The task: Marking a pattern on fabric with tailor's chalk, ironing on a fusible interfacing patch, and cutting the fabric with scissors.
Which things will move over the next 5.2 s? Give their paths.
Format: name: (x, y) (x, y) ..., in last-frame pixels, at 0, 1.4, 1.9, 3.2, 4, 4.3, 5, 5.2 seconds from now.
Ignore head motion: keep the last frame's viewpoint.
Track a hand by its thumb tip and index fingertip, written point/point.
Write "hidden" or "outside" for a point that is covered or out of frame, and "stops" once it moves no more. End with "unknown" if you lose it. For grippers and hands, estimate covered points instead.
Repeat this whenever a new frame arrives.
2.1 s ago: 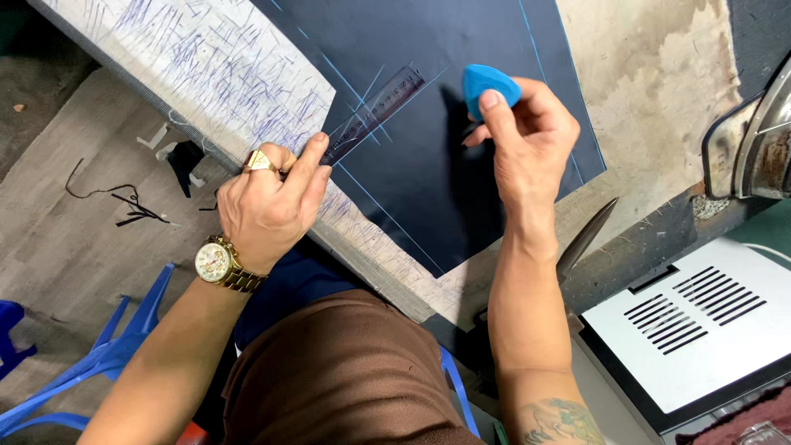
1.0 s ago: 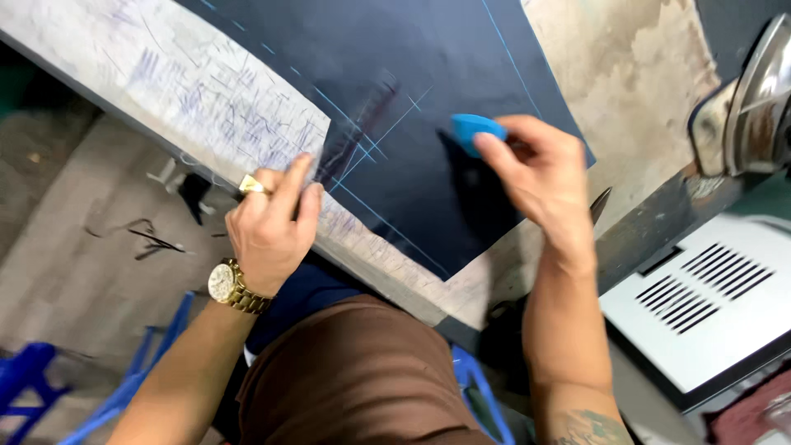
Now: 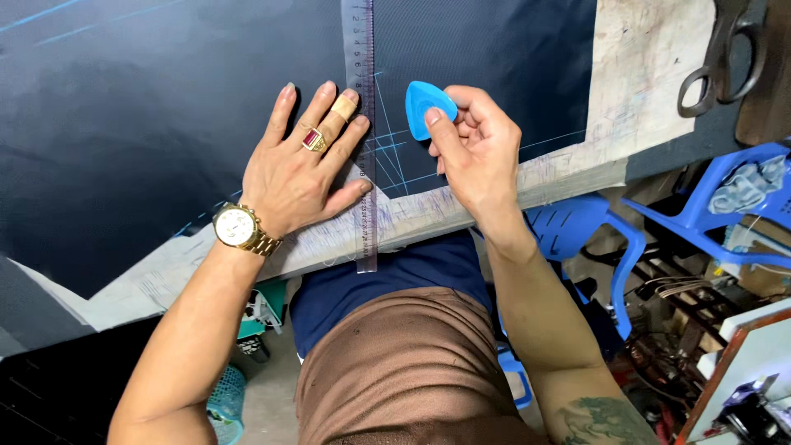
clear plastic ruler: (362, 130) (362, 130) (365, 138) (374, 144) stops
blue tailor's chalk: (429, 109) (391, 61) (409, 171) (418, 89) (409, 83) (406, 66) (395, 113) (399, 231)
left hand: (375, 181)/(366, 120) (371, 175)/(366, 117) (376, 185)/(367, 122) (386, 195)/(367, 133) (385, 195)/(366, 134) (387, 194)/(367, 133) (385, 189)/(367, 130) (387, 187)/(370, 128)
right hand: (431, 111)/(433, 105) (391, 68)/(397, 61) (407, 182)/(411, 165) (416, 95)/(422, 86) (407, 89)/(412, 81) (404, 72)/(408, 59) (391, 114)/(411, 145) (403, 236)/(395, 219)

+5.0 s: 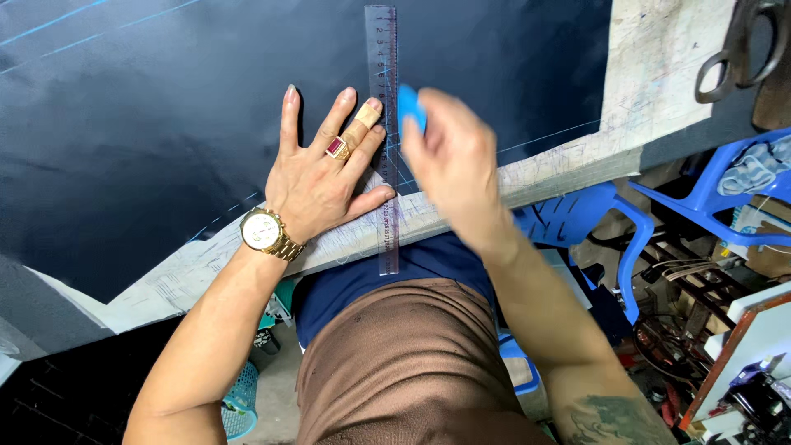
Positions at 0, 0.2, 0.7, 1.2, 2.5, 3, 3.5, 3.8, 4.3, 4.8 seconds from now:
clear plastic ruler: (386, 140) (386, 140) (377, 156) (402, 173) (399, 172) (399, 171) (401, 172) (402, 175) (562, 137) (575, 122)
blue tailor's chalk: (410, 111) (412, 227) (381, 322) (459, 69) (371, 79) (452, 25) outside outside outside outside
left hand: (398, 187)/(378, 127) (400, 184)/(382, 125) (372, 187)/(351, 153) (414, 216)/(397, 209) (410, 207)/(387, 198) (409, 211)/(394, 194) (410, 209)/(395, 194) (409, 210)/(394, 196) (561, 171)/(549, 156) (576, 165)/(562, 152)
right hand: (406, 112)/(426, 143) (417, 232)/(407, 215) (387, 326)/(387, 319) (457, 84)/(446, 76) (379, 82)/(377, 75) (462, 26)/(450, 19) outside outside outside outside

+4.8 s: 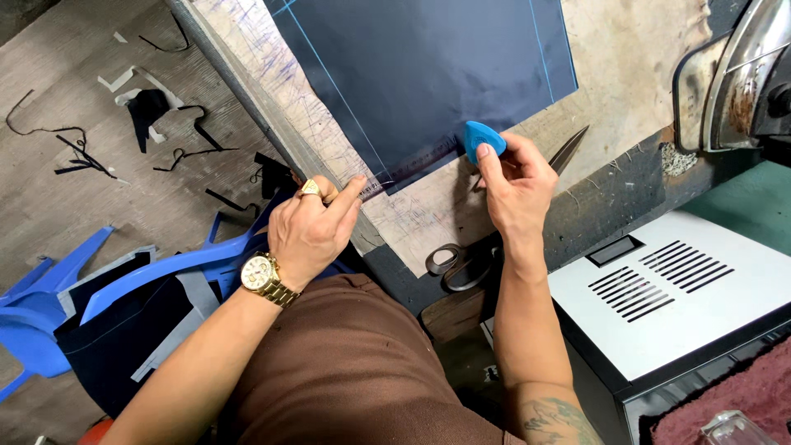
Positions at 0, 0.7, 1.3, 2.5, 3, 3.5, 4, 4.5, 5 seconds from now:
clear plastic ruler: (389, 177) (391, 173) (393, 172) (401, 50) (409, 45) (410, 47) (408, 46) (407, 46) (386, 24)
blue tailor's chalk: (483, 141) (482, 134) (482, 132) (474, 219) (469, 205) (470, 203) (470, 204) (472, 202) outside
left hand: (354, 199)/(360, 181) (359, 193)/(365, 175) (362, 194)/(367, 174) (419, 82)/(394, 10) (428, 77)/(392, 2) (429, 77)/(394, 1) (428, 77)/(394, 2) (448, 107)/outside (434, 113)/outside
right hand: (481, 146)/(488, 138) (486, 139)/(499, 124) (485, 137)/(499, 122) (471, 220)/(471, 213) (466, 206)/(471, 194) (468, 206)/(473, 198) (468, 206)/(474, 198) (470, 206)/(473, 196) outside

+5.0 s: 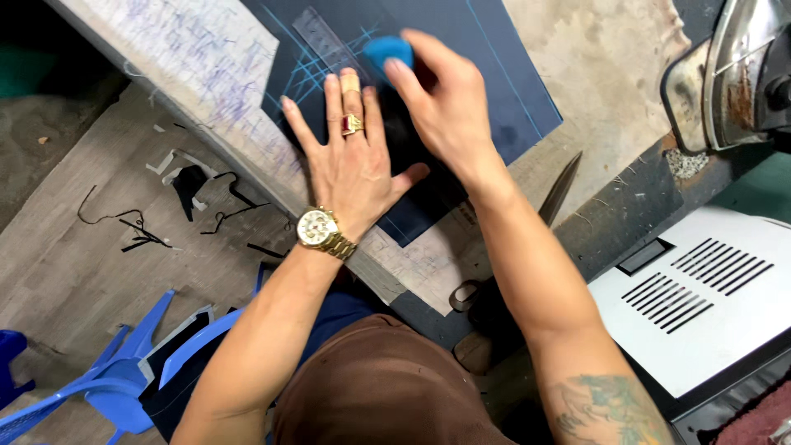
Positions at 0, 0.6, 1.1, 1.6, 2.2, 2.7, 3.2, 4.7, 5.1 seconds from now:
clear plastic ruler: (368, 105) (370, 109) (366, 135) (251, 181) outside outside stops
blue tailor's chalk: (388, 53) (401, 85) (529, 249) (465, 246) (509, 145) (479, 246) (450, 272) outside outside
left hand: (425, 169)/(367, 85) (425, 168)/(369, 83) (422, 185)/(390, 99) (295, 213)/(265, 194) outside outside outside unknown
right hand: (393, 66)/(398, 40) (399, 93)/(418, 110) (530, 258)/(525, 253) (465, 261)/(469, 254) (518, 141)/(515, 161) (487, 244)/(479, 243) (455, 271)/(450, 270) outside outside

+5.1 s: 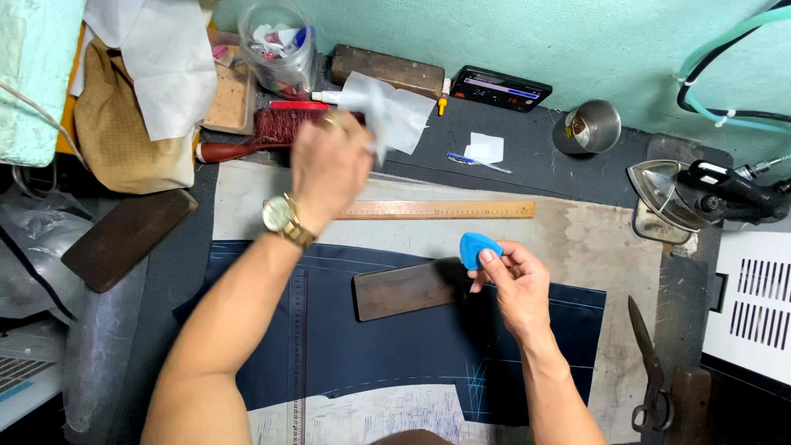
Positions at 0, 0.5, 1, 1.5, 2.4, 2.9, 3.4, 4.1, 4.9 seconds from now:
blue tailor's chalk: (478, 250) (322, 127) (231, 117) (231, 117) hidden hidden hidden hidden hidden
white square interfacing patch: (386, 121) (405, 177) (409, 177) (513, 325) (530, 378) (547, 410) (524, 394) (527, 403) (539, 410)
left hand: (370, 147)/(370, 138) (314, 139)/(316, 151) (329, 192)/(334, 183) (496, 310)/(487, 303) (472, 361)/(480, 341) (488, 374)/(500, 362) (474, 373)/(467, 366) (457, 396)/(462, 380) (471, 403)/(471, 378)
right hand: (486, 252)/(484, 248) (446, 198)/(449, 191) (430, 182)/(433, 174) (526, 315)/(531, 290) (517, 357)/(516, 334) (524, 359)/(517, 340) (515, 338)/(516, 320) (504, 336)/(506, 320) (505, 336)/(508, 319)

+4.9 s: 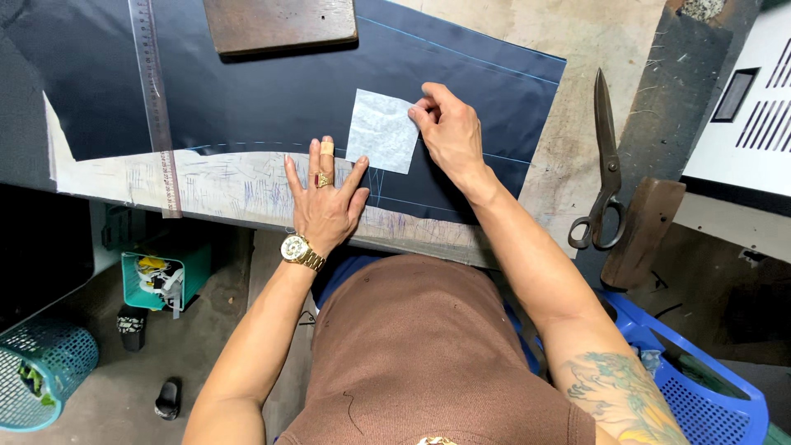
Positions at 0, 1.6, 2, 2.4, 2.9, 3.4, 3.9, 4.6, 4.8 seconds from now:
clear plastic ruler: (156, 108) (156, 108) (156, 108) (156, 108) (156, 108) (149, 95) (143, 88) (140, 84) (149, 100)
white square interfacing patch: (383, 131) (379, 96) (368, 116) (369, 127) (333, 141) stops
steam iron: hidden hidden (680, 69) (536, 172) (380, 131) (366, 104) (337, 157) (379, 108) (373, 108)
left hand: (366, 186)/(367, 157) (374, 185)/(372, 153) (369, 184)/(369, 154) (368, 184)/(369, 155) (340, 185)/(327, 155) (210, 161)/(185, 134) (193, 141)/(162, 112) (201, 147)/(177, 119) (88, 62)/(76, 35)

